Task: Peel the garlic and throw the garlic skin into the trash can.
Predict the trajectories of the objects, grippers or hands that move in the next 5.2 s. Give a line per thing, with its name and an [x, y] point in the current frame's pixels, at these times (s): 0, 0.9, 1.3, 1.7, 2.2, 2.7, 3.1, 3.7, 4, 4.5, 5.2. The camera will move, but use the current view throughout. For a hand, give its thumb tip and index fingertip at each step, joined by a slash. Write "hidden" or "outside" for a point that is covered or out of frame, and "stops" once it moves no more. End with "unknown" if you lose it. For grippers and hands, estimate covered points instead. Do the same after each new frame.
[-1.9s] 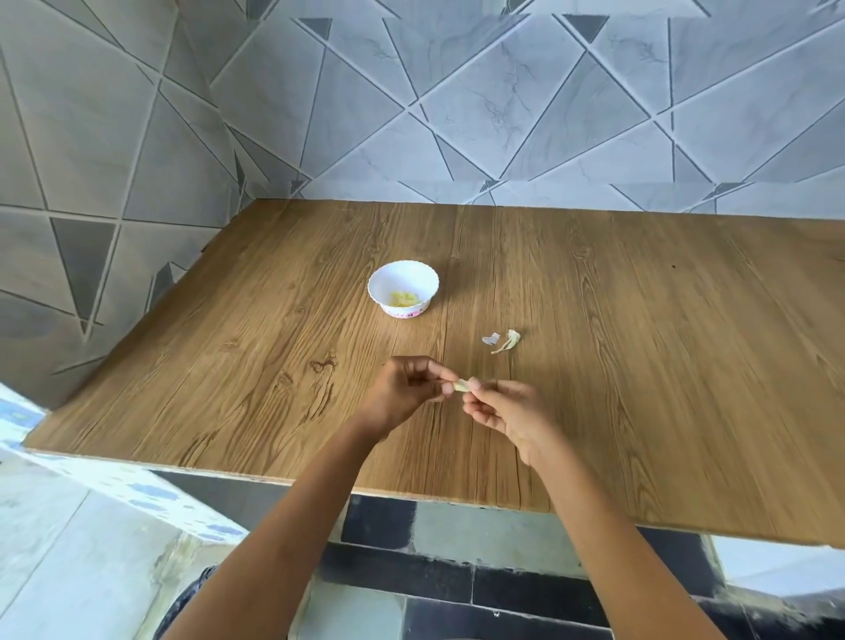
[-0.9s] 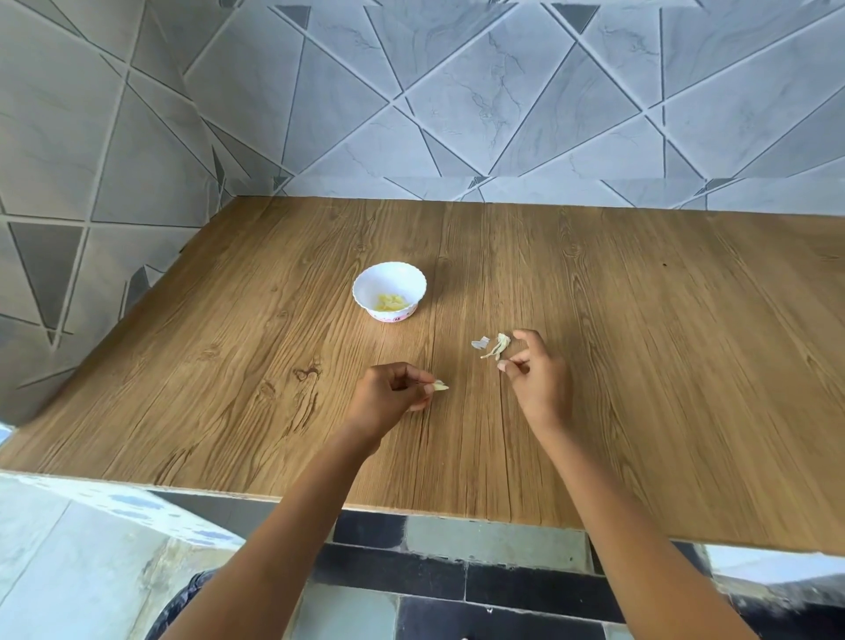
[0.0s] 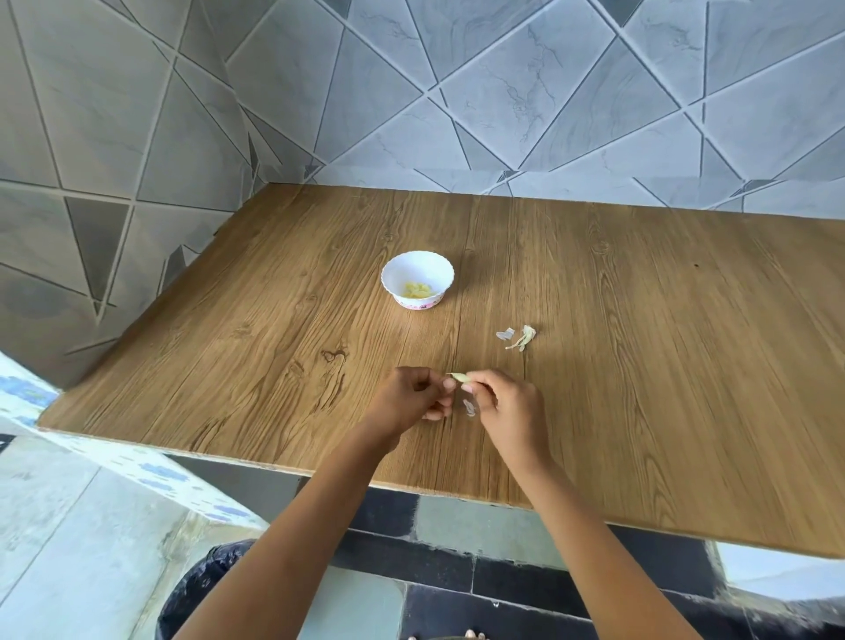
large garlic clove: [458, 377] [465, 392] [465, 386] [467, 384] [468, 377] [470, 374] [466, 378] [467, 379] [464, 384] [459, 374] [443, 426]
left hand: [452, 383]/[452, 395] [457, 386]/[460, 391] [452, 382]/[456, 385] [452, 381]/[453, 387] [445, 380]/[444, 396] [441, 379]/[457, 372] [463, 378]/[466, 370] [462, 374]/[470, 367] [461, 377]/[469, 368] [452, 373]/[460, 366] [434, 379]/[448, 375]
right hand: [473, 389]/[468, 380] [469, 397]/[462, 397] [468, 393]/[460, 389] [476, 388]/[473, 382] [471, 388]/[467, 386] [473, 386]/[474, 376] [470, 387]/[465, 382] [469, 379]/[470, 383] [481, 376]/[479, 382] [472, 376]/[466, 371] [471, 389]/[471, 389]

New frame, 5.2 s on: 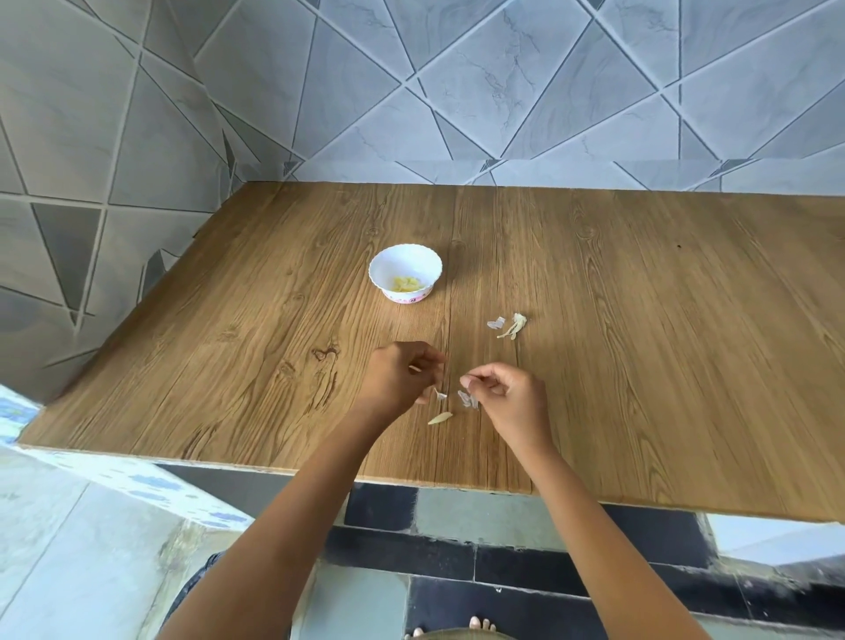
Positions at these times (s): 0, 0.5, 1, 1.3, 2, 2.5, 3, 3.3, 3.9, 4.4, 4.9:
large garlic clove: [440, 418] [444, 416] [394, 341] stops
papery garlic skin pieces: [467, 399] [467, 399] [467, 399] [467, 399] [504, 406] [531, 412] [548, 413] [549, 393] [564, 384] [536, 394] [549, 417]
garlic skin flake: [495, 322] [495, 322] [495, 322] [495, 322] [495, 322] [495, 322] [495, 322] [495, 322] [501, 323] [535, 390] [549, 413]
left hand: [428, 372]/[442, 367] [445, 415]/[442, 410] [391, 344]/[388, 341] [397, 382]/[407, 380] [472, 389]/[480, 390] [506, 375]/[525, 374] [476, 380]/[474, 385] [513, 360]/[530, 368] [489, 318]/[493, 321] [504, 368]/[515, 362] [476, 380]/[472, 379]
right hand: [465, 380]/[465, 380] [481, 393]/[473, 378] [492, 410]/[504, 383] [492, 404]/[501, 379] [539, 380]/[527, 365] [527, 370]/[507, 362] [543, 369]/[515, 356] [550, 357]/[527, 343] [561, 349]/[535, 334] [531, 359]/[509, 344] [543, 378]/[517, 364]

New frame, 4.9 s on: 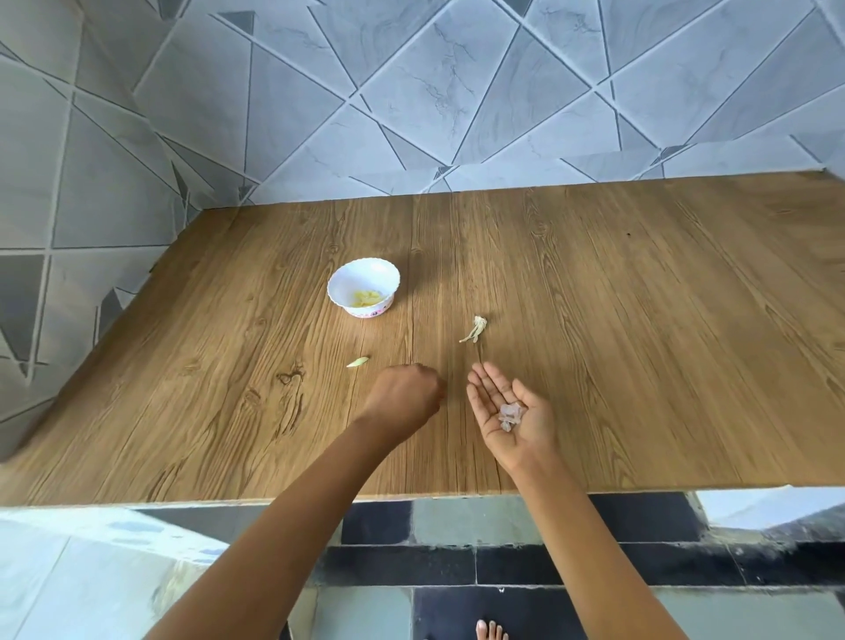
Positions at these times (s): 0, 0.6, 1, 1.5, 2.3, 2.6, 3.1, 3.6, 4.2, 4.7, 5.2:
papery garlic skin pieces: [510, 416] [477, 403] [395, 416] [108, 612] hidden hidden hidden hidden hidden hidden hidden
garlic skin flake: [511, 412] [478, 399] [393, 413] [82, 621] hidden hidden hidden hidden hidden hidden hidden
left hand: [440, 387]/[438, 386] [458, 390]/[460, 377] [319, 424]/[333, 410] outside outside [229, 638]/[226, 625] outside outside [236, 430]/[236, 404] [353, 334]/[361, 330] [361, 285]/[372, 283]
right hand: [504, 378]/[476, 367] [471, 369]/[450, 363] [381, 382]/[347, 382] [61, 585]/[19, 615] [224, 601]/[233, 614] [207, 611]/[214, 633] [183, 617]/[175, 625] outside/[88, 628] [302, 419]/[318, 385] [446, 383]/[462, 360] [451, 377]/[463, 355]

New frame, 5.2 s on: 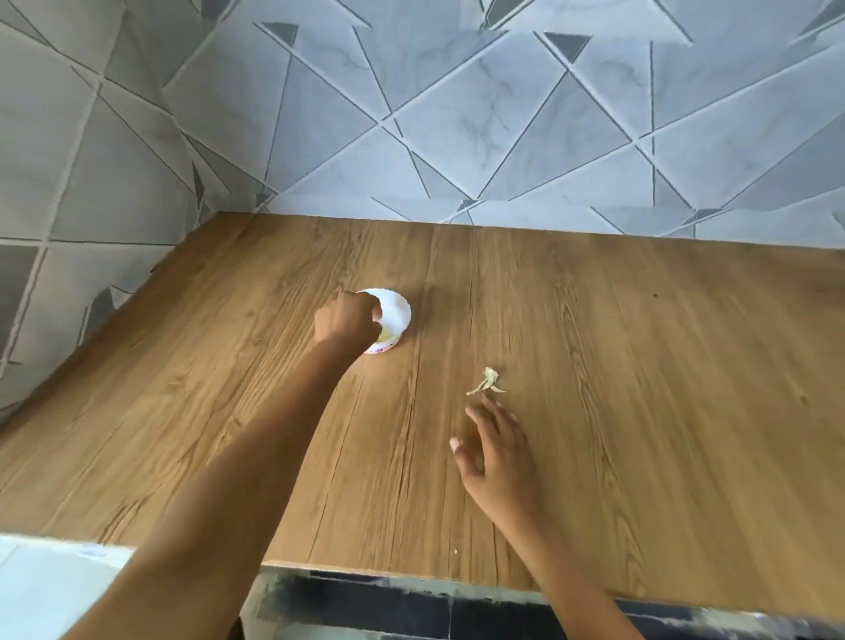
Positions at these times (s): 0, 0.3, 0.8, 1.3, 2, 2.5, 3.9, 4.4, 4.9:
small garlic clove: [498, 389] [482, 401] [455, 423] [426, 446] [430, 452] [432, 457] [445, 432] [437, 436] [438, 436]
left hand: [368, 319]/[379, 318] [503, 373]/[510, 370] [491, 374]/[491, 376] [423, 448]/[427, 448] [431, 442]/[441, 436] [417, 446]/[428, 456] [426, 421]/[434, 439] [438, 431]/[438, 434] [428, 433]/[434, 434]
right hand: [454, 437]/[468, 409] [513, 424]/[530, 392] [510, 432]/[523, 405] [458, 466]/[470, 430] [458, 461]/[470, 425] [434, 458]/[433, 460] [447, 438]/[441, 441] [444, 442]/[443, 434] [444, 438]/[437, 440]

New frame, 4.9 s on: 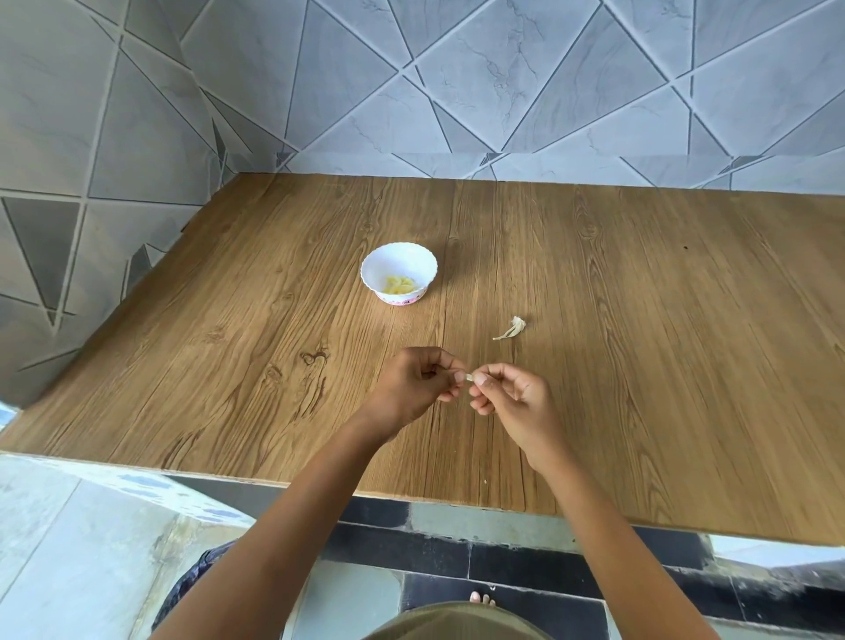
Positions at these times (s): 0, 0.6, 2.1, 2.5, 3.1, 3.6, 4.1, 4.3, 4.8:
small garlic clove: [469, 377] [467, 382] [458, 377] [459, 383] [415, 371] [385, 362] stops
tiny garlic skin bits: hidden hidden [463, 412] [463, 412] [463, 412] [487, 426] [515, 442] [527, 449] [548, 460]
left hand: [459, 375]/[464, 376] [460, 378]/[467, 383] [457, 371]/[458, 382] [450, 378]/[455, 380] [372, 361]/[388, 352] [450, 425]/[475, 415] [474, 404]/[485, 400] [517, 435]/[540, 432] [438, 416]/[442, 421]
right hand: [474, 379]/[468, 380] [471, 384]/[465, 390] [461, 379]/[466, 371] [470, 378]/[464, 382] [491, 419]/[499, 395] [514, 441]/[514, 419] [539, 409]/[513, 395] [527, 405]/[509, 398] [543, 413]/[510, 399]

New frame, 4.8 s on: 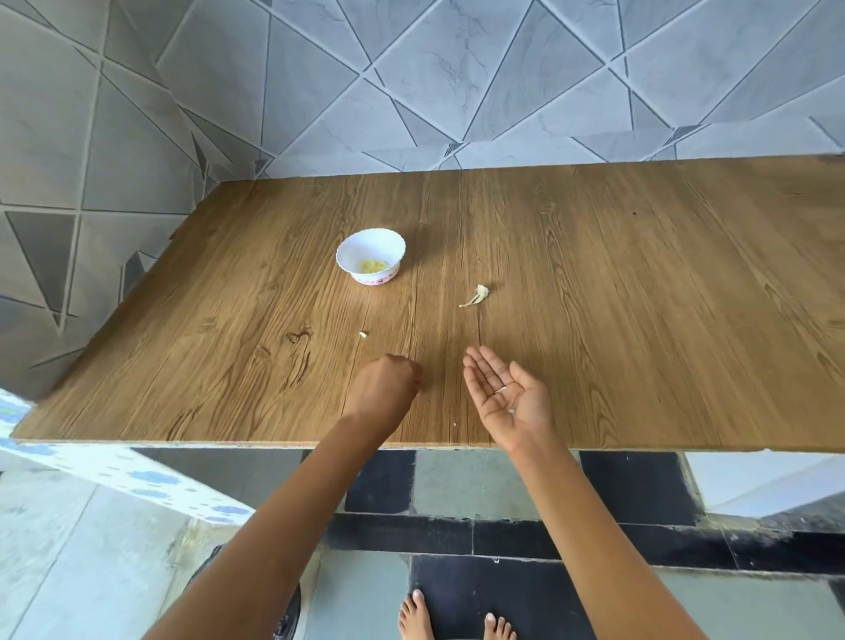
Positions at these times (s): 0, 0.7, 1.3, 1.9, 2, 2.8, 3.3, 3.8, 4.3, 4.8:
tiny garlic skin bits: [506, 397] [517, 403] [451, 394] [207, 528] [172, 561] hidden hidden hidden hidden hidden
left hand: [411, 374]/[416, 379] [437, 377]/[436, 383] [427, 368]/[443, 362] [125, 596]/[122, 575] outside/[90, 624] [201, 606]/[203, 592] [203, 608]/[196, 599] [53, 523]/[60, 496] [363, 328]/[376, 324] [371, 250]/[381, 246]
right hand: [502, 361]/[472, 351] [515, 367]/[484, 355] [447, 351]/[427, 346] [191, 490]/[138, 512] [156, 528]/[101, 556] [230, 566]/[236, 581] [191, 577]/[185, 579] [102, 500]/[113, 476] [463, 336]/[485, 325] [494, 317]/[514, 300]

